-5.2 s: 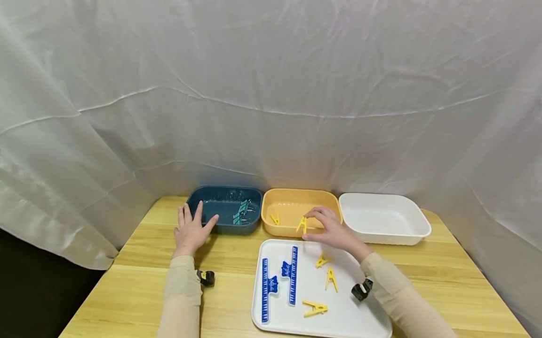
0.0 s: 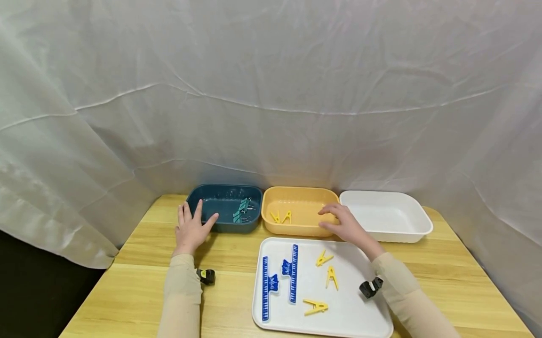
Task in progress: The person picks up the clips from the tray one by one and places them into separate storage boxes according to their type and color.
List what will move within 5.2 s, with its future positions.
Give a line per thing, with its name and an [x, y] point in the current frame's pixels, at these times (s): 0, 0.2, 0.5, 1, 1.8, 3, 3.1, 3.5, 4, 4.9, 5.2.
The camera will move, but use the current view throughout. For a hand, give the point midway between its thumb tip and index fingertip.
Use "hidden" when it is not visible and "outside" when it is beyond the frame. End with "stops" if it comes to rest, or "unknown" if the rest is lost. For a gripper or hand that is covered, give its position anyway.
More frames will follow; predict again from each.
right hand: [321, 219] [323, 222] [329, 230] [337, 243] [340, 267] [338, 278] stops

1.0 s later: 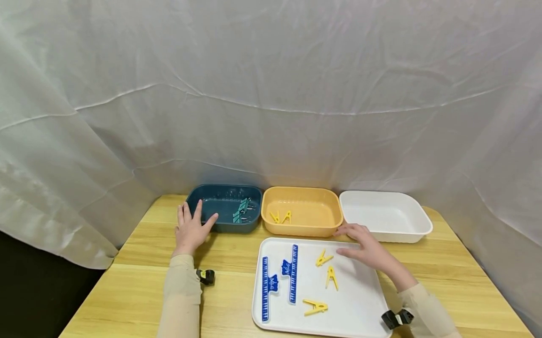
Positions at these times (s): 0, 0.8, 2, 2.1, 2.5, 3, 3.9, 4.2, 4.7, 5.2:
right hand: [337, 243] [340, 268] [338, 279] stops

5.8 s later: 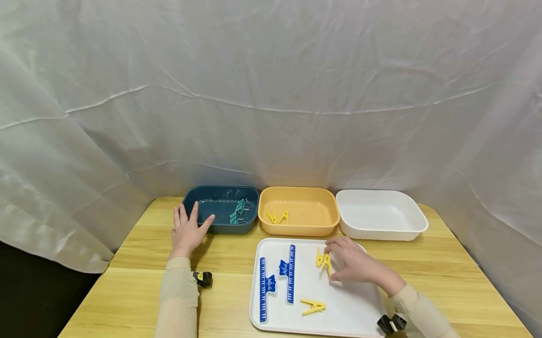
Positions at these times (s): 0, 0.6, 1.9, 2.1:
yellow clothespin: [326, 263] [320, 253] [307, 226] [305, 222]
right hand: [328, 265] [321, 254] [309, 228] [307, 224]

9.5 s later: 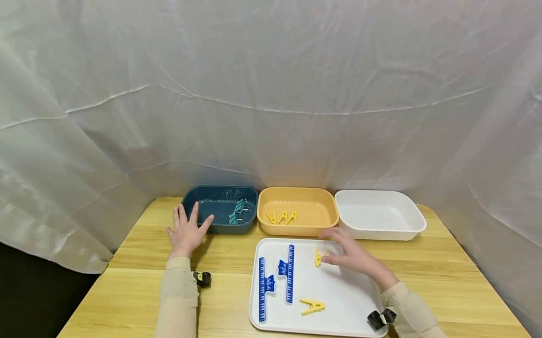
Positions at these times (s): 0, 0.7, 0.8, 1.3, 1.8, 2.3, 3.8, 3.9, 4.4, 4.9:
yellow clothespin: [318, 258] [318, 258] [318, 258] [320, 258] [319, 258] [319, 257] [316, 235] [315, 233] [314, 223] [309, 216]
right hand: [321, 247] [320, 258] [319, 259] [320, 259] [326, 261] [328, 261] [325, 239] [324, 238] [321, 228] [315, 221]

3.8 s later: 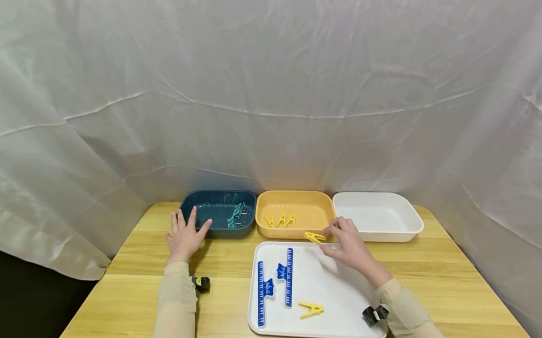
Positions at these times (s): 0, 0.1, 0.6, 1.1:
yellow clothespin: [314, 238] [313, 236] [312, 225] [307, 218]
right hand: [323, 242] [322, 240] [320, 230] [314, 224]

